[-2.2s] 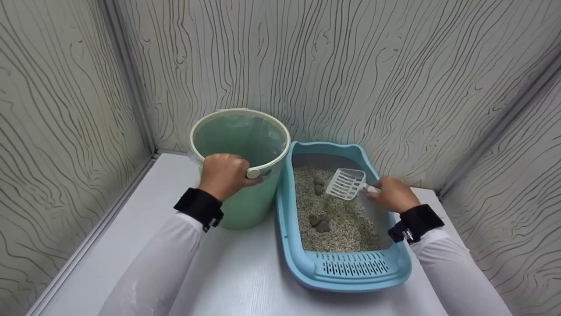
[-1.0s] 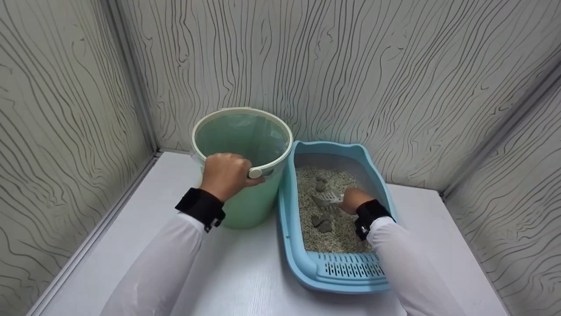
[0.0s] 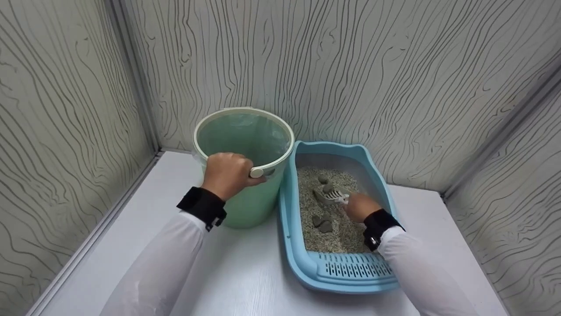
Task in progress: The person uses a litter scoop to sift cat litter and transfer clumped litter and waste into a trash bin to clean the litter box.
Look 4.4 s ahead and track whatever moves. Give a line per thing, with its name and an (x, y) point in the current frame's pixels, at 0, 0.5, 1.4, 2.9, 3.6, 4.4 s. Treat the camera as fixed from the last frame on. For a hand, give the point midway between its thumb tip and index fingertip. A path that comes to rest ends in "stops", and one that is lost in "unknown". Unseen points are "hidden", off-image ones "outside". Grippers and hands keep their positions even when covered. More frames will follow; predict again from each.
white slotted litter scoop: (333, 195) (340, 183) (345, 173) (341, 181) (344, 173) (331, 126)
gray litter clump: (329, 189) (334, 178) (340, 170) (334, 179) (338, 170) (323, 125)
right hand: (353, 217) (361, 213) (367, 205) (364, 213) (368, 205) (358, 161)

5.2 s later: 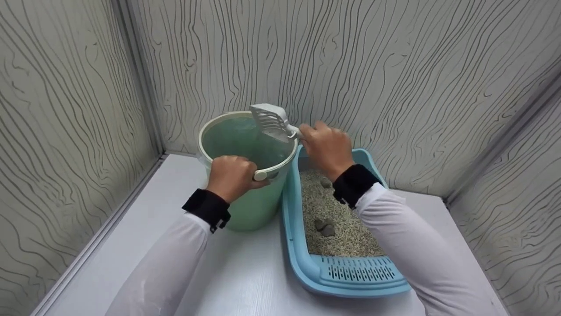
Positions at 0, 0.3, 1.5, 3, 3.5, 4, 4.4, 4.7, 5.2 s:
white slotted litter scoop: (273, 124) (275, 129) (311, 136) (360, 206) (346, 209) (338, 211) (333, 204) (329, 196) (326, 190)
right hand: (310, 144) (308, 147) (342, 168) (387, 226) (371, 226) (362, 225) (354, 221) (348, 219) (343, 210)

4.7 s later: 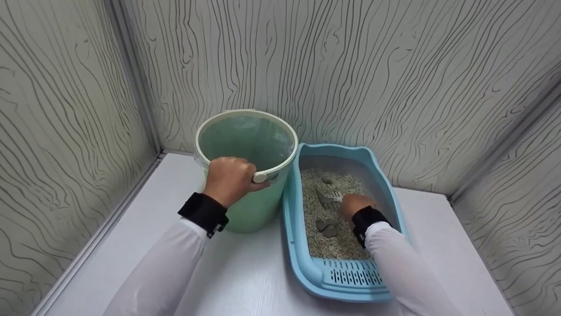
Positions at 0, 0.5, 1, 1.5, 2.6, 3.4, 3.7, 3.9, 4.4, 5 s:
white slotted litter scoop: (331, 196) (328, 189) (327, 183) (328, 177) (349, 183) stops
gray litter clump: (327, 181) (327, 181) (324, 176) (324, 172) (341, 179) (341, 180) (345, 180) (349, 183) stops
right hand: (351, 220) (345, 210) (341, 208) (344, 204) (374, 211) (371, 213) stops

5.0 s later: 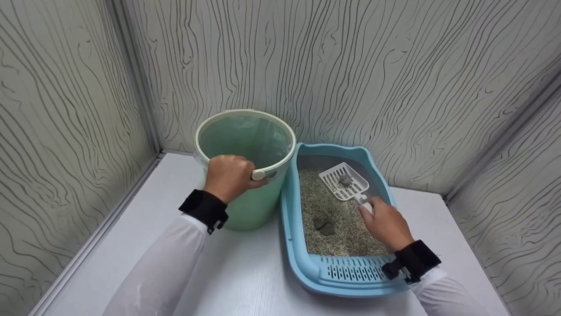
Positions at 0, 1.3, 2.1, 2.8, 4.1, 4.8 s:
white slotted litter scoop: (346, 183) (347, 185) (343, 188) (350, 186) (313, 124) (267, 132)
gray litter clump: (345, 182) (344, 183) (341, 185) (346, 183) (310, 122) (263, 142)
right hand: (368, 213) (369, 216) (368, 220) (372, 220) (339, 156) (298, 155)

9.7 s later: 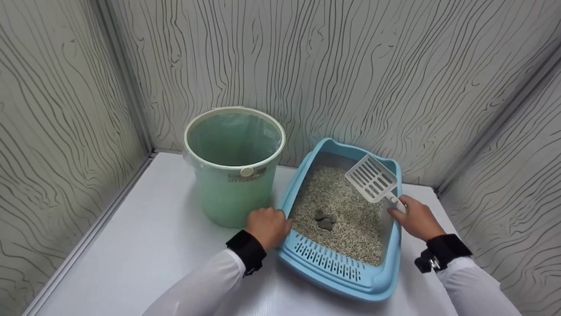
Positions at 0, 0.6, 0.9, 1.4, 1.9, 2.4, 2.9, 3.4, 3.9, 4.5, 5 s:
white slotted litter scoop: (373, 181) (384, 170) (390, 177) (394, 181) (401, 172) (399, 172) (388, 173) (389, 175) (390, 182) (392, 191) (381, 201)
blue litter box: (341, 218) (339, 218) (343, 221) (346, 223) (347, 223) (350, 221) (351, 220) (351, 219) (353, 216) (358, 214) (361, 217)
left hand: (291, 233) (290, 243) (287, 233) (289, 234) (307, 256) (304, 254) (329, 270) (343, 286) (329, 272) (311, 255) (309, 256)
right hand: (396, 214) (403, 209) (407, 219) (410, 219) (420, 214) (421, 215) (417, 210) (421, 212) (422, 218) (420, 231) (416, 235)

